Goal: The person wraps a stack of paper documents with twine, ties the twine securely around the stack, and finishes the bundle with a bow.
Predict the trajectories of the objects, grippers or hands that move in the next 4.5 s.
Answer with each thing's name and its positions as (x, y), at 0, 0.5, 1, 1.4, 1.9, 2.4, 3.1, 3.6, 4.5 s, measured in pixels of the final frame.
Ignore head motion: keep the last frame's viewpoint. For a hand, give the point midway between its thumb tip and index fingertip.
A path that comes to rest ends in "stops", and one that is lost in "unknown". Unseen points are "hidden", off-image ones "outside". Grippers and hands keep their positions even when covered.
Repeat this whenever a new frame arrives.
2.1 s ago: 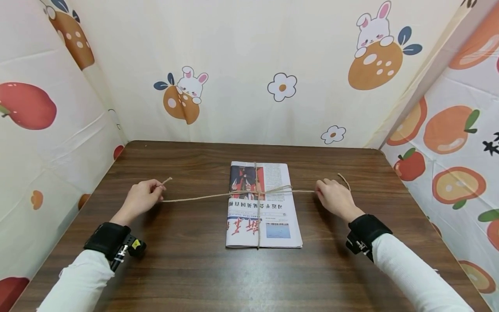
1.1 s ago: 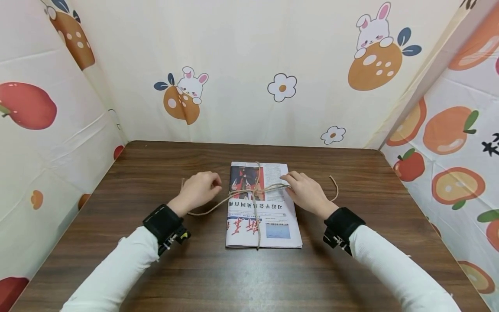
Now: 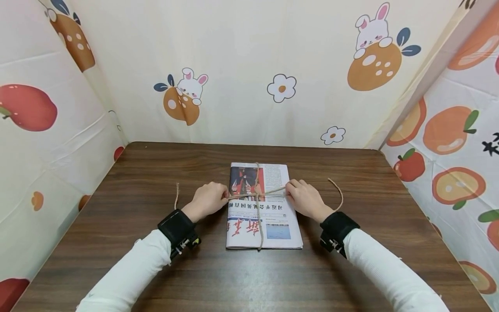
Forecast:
left hand: (225, 200) (221, 206) (218, 209) (223, 207) (230, 206) (221, 202) (229, 197) (241, 191) (246, 198)
right hand: (289, 195) (296, 199) (297, 202) (299, 198) (301, 199) (307, 201) (311, 192) (307, 182) (283, 169)

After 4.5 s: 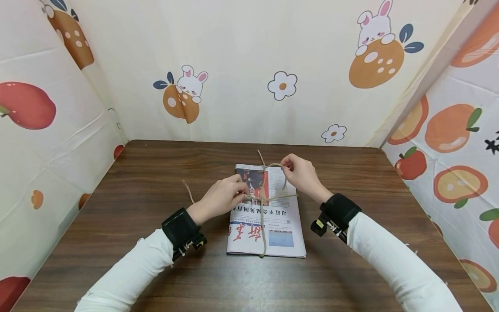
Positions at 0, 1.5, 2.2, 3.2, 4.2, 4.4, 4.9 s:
left hand: (246, 197) (224, 195) (245, 172) (266, 176) (245, 191) (244, 196) (244, 196)
right hand: (284, 167) (281, 197) (280, 198) (281, 195) (281, 184) stops

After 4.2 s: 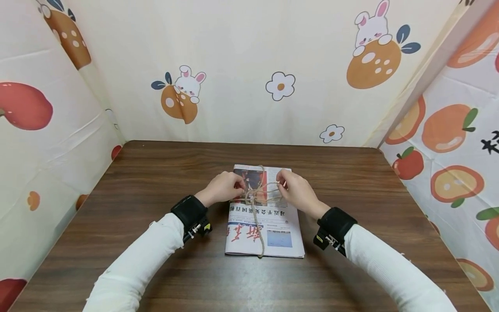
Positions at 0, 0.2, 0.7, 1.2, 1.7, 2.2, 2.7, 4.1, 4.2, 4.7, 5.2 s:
left hand: (244, 191) (243, 196) (242, 197) (243, 196) (244, 197) (242, 196) (242, 191) (228, 191) (226, 191) (214, 192) (199, 195)
right hand: (279, 184) (277, 183) (275, 183) (270, 188) (268, 194) (267, 189) (271, 185) (291, 189) (293, 189) (301, 189) (311, 193)

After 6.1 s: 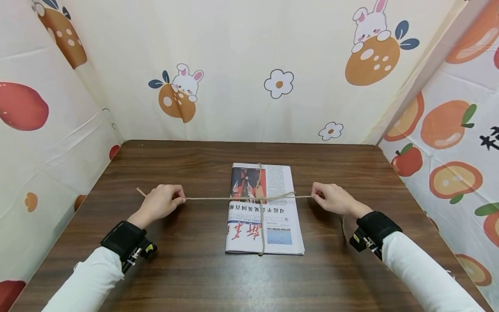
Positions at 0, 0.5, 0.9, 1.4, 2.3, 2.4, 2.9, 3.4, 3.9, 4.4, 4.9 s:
left hand: (183, 202) (192, 204) (219, 196) (237, 202) (238, 195) (239, 194) (244, 188) (249, 190) (250, 191) stops
right hand: (314, 198) (307, 202) (294, 204) (282, 214) (288, 203) (289, 201) (294, 187) (285, 174) (283, 170) (267, 173) (260, 176)

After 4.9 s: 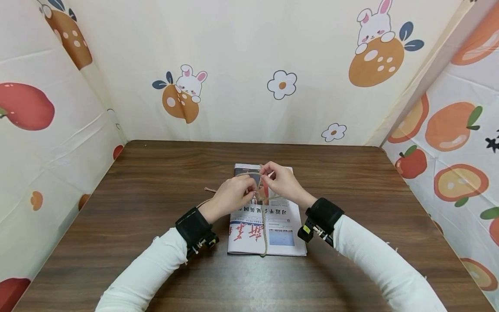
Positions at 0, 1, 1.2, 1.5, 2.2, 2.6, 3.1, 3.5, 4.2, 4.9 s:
left hand: (254, 193) (256, 187) (257, 188) (255, 186) (251, 193) (252, 193) (239, 187) (233, 197) (248, 213) (268, 215)
right hand: (262, 177) (260, 189) (260, 190) (262, 190) (262, 195) (264, 194) stops

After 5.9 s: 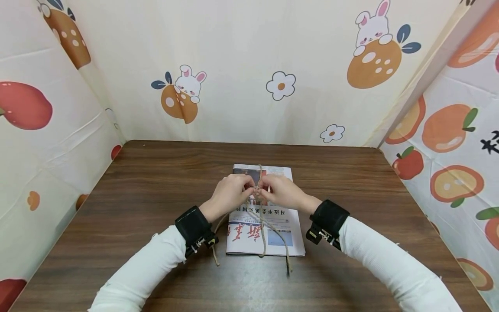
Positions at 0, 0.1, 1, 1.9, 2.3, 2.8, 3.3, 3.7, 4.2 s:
left hand: (254, 190) (253, 189) (252, 187) (242, 195) (240, 202) (244, 191) (254, 193) (256, 195) (262, 198)
right hand: (260, 192) (261, 192) (251, 218) (270, 203) (271, 201) (273, 202) (268, 203) (266, 195) (266, 196)

